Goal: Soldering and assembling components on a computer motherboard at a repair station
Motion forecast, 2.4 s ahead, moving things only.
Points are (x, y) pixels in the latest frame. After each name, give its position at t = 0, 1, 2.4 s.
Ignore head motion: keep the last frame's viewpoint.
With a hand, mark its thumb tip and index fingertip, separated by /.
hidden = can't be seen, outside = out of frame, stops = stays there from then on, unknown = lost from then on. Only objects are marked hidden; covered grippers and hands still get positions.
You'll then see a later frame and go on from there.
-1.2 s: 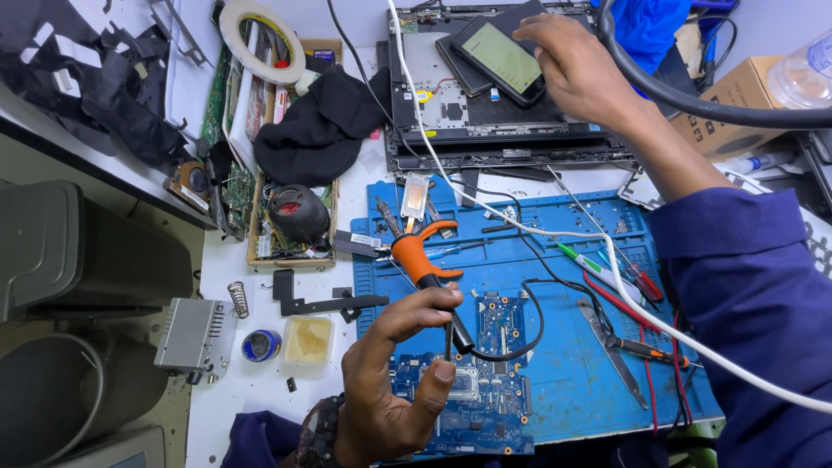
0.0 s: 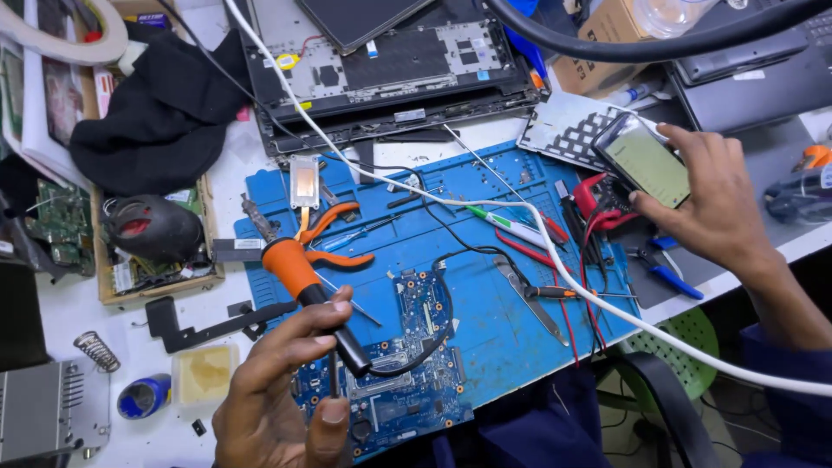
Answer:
right hand: (634, 201)/(657, 130) (673, 175)/(647, 140) (677, 180)/(649, 137)

